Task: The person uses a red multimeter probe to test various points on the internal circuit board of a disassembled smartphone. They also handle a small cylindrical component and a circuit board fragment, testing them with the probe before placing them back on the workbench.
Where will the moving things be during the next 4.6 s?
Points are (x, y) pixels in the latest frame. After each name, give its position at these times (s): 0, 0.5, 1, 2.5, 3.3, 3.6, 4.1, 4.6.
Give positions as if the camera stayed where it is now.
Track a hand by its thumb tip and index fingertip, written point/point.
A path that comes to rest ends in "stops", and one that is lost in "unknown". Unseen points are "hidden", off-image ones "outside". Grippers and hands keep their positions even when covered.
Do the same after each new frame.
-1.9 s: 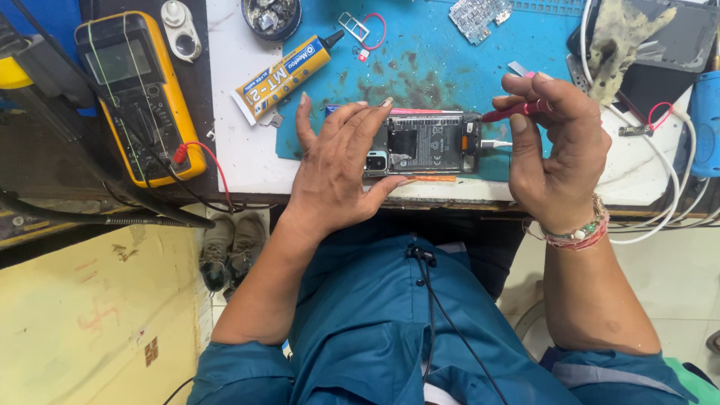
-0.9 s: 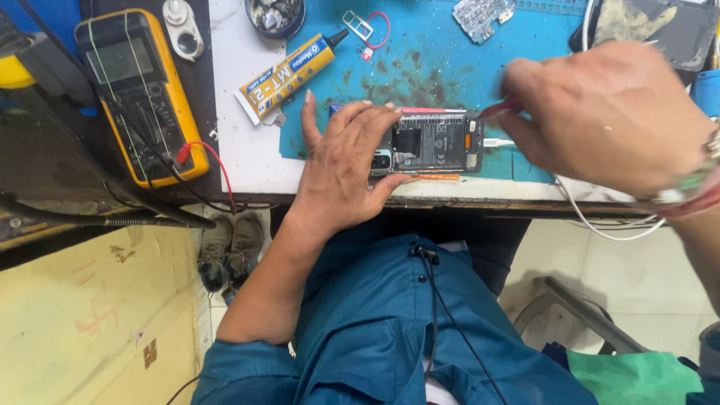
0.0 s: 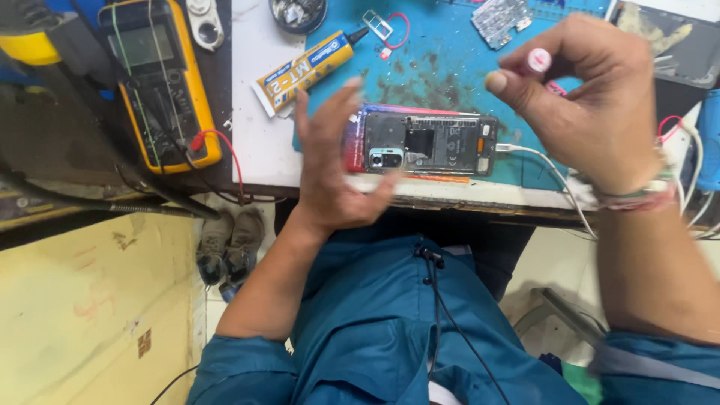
red precision screwdriver: (533, 65) (368, 92) (423, 92) (541, 102) (540, 106) (544, 104) (511, 112) (508, 114)
left hand: (394, 172)/(352, 107) (339, 143)/(302, 110) (367, 131)/(358, 119) (426, 175)/(386, 91) (428, 178)/(391, 91) (431, 177)/(395, 92) (427, 180)/(394, 98) (428, 179)/(394, 98)
right hand: (492, 77)/(513, 77) (371, 98)/(381, 66) (432, 94)/(455, 59) (550, 99)/(580, 73) (542, 106)/(567, 78) (523, 108)/(554, 80) (519, 117)/(547, 108) (523, 115)/(565, 107)

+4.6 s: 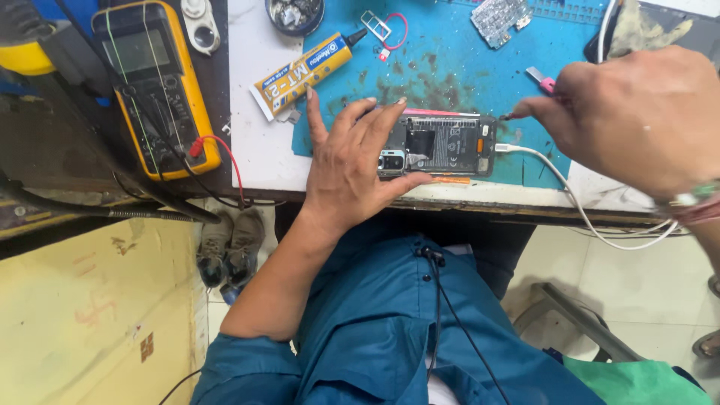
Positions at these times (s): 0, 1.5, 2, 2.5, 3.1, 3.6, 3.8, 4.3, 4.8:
red precision screwdriver: (512, 115) (559, 118) (524, 117) (536, 113) (517, 115) (533, 106) (529, 114) (519, 113) (654, 59)
disassembled smartphone: (434, 146) (461, 147) (454, 144) (449, 145) (443, 148) (438, 152) stops
left hand: (431, 179)/(397, 97) (424, 186)/(390, 104) (420, 187)/(397, 111) (416, 188)/(395, 113) (419, 186)/(394, 114) (413, 188)/(393, 116) (414, 189)/(393, 116) (415, 187)/(393, 114) (420, 190)/(393, 105)
right hand: (527, 116)/(570, 108) (564, 126)/(576, 118) (552, 124)/(579, 113) (545, 118)/(581, 113) (537, 114)/(562, 106) (521, 112)/(555, 95) (534, 117)/(559, 110) (531, 101)/(571, 99) (626, 50)/(657, 38)

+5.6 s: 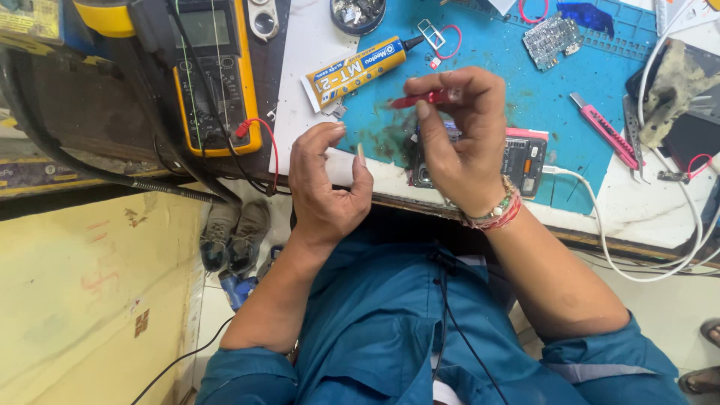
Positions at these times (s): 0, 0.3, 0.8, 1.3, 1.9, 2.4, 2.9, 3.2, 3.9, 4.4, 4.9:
red precision screwdriver: (422, 99) (390, 117) (473, 130) (501, 152) (613, 176) (588, 189) (585, 192) (570, 192) (562, 192) (564, 195) (601, 189)
disassembled smartphone: (501, 160) (501, 160) (501, 160) (501, 160) (508, 157) (507, 148) stops
left hand: (357, 161)/(337, 129) (363, 158)/(333, 126) (405, 151)/(401, 135) (436, 159)/(441, 145) (465, 180)/(464, 104) (462, 186)/(449, 102) (464, 187)/(448, 104) (465, 185)/(452, 105) (466, 182)/(456, 108) stops
right hand: (421, 106)/(447, 84) (392, 127)/(408, 98) (479, 136)/(513, 113) (505, 159)/(546, 143) (623, 182)/(666, 166) (595, 190)/(622, 169) (594, 193)/(613, 174) (579, 186)/(599, 178) (572, 212)/(603, 219) (568, 214)/(587, 206) (578, 190)/(605, 175)

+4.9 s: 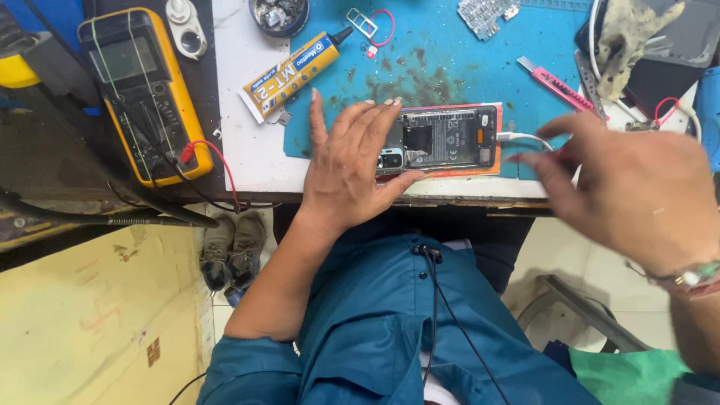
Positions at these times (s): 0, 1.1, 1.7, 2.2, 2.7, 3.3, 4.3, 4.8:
red precision screwdriver: (554, 159) (461, 37) (494, 120) (516, 141) (547, 127) (545, 120) (514, 128) (506, 126)
left hand: (420, 176)/(393, 102) (389, 144)/(368, 107) (416, 136)/(412, 124) (454, 158)/(448, 129) (466, 179)/(462, 144) (463, 184)/(459, 144) stops
right hand: (531, 163)/(555, 144) (467, 39)/(495, 14) (503, 130)/(535, 100) (517, 147)/(558, 108) (547, 129)/(581, 100) (520, 131)/(561, 127) (523, 136)/(559, 135) (511, 135)/(547, 126)

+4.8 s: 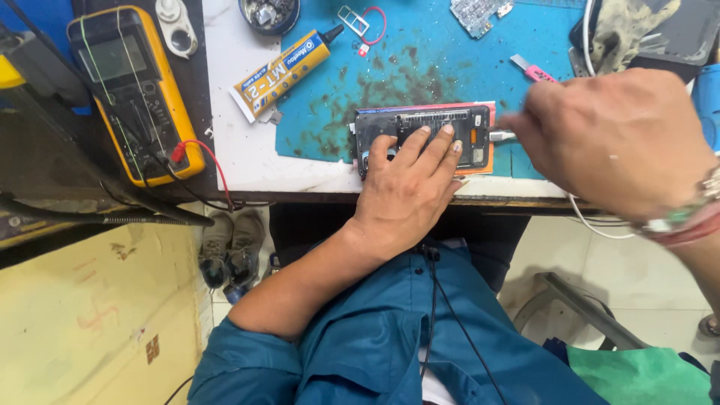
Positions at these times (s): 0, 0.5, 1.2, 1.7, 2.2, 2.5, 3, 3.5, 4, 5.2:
red precision screwdriver: (502, 124) (547, 126) (502, 131) (513, 147) (521, 163) (514, 183) (504, 161) (336, 83) (428, 99) (476, 169)
yellow and blue glue tube: (281, 74) (281, 74) (281, 74) (281, 95) (231, 80) (224, 79) stops
left hand: (456, 185)/(456, 145) (465, 186)/(460, 144) (342, 132)/(312, 105) (287, 112)/(259, 75) (220, 92)/(210, 67) (294, 138)/(289, 103) (302, 135)/(284, 106) (308, 140)/(290, 127) (346, 155)/(328, 138) (408, 170)/(417, 158)
right hand: (507, 133)/(542, 124) (534, 132)/(553, 124) (488, 131)/(502, 129) (496, 141)/(510, 142) (508, 154)/(513, 150) (487, 170)/(496, 160) (483, 160)/(527, 138) (331, 89)/(342, 59) (430, 107)/(464, 72) (436, 168)/(458, 126)

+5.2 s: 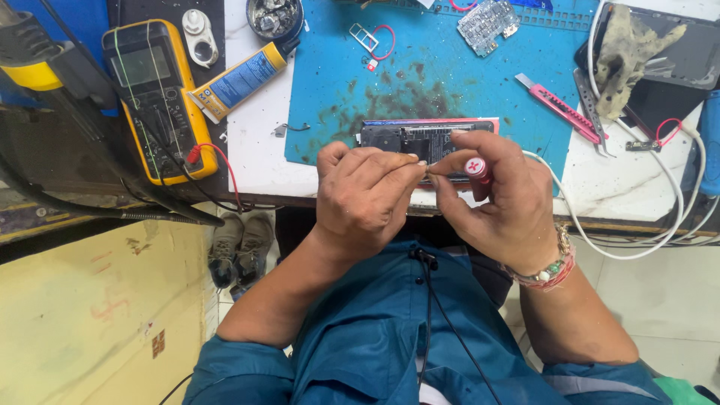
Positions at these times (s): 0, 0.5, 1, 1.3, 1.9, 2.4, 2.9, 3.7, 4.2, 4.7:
red precision screwdriver: (478, 178) (461, 171) (477, 172) (585, 120) (522, 194) (510, 202) (437, 188) (388, 177) hidden hidden
left hand: (412, 177)/(420, 166) (411, 178)/(421, 167) (419, 192)/(427, 188) (424, 199)/(429, 193) (427, 199)/(429, 194) (423, 196)/(426, 188) (398, 201)/(361, 130) (399, 183)/(358, 109) (390, 184)/(378, 127) (389, 187)/(379, 131)
right hand: (439, 175)/(461, 135) (434, 173)/(452, 146) (457, 165)/(471, 153) (579, 123)/(588, 109) (526, 203)/(604, 182) (511, 210)/(569, 199) (446, 197)/(456, 171) (394, 180)/(389, 166) (391, 194)/(407, 188) (385, 192)/(395, 189)

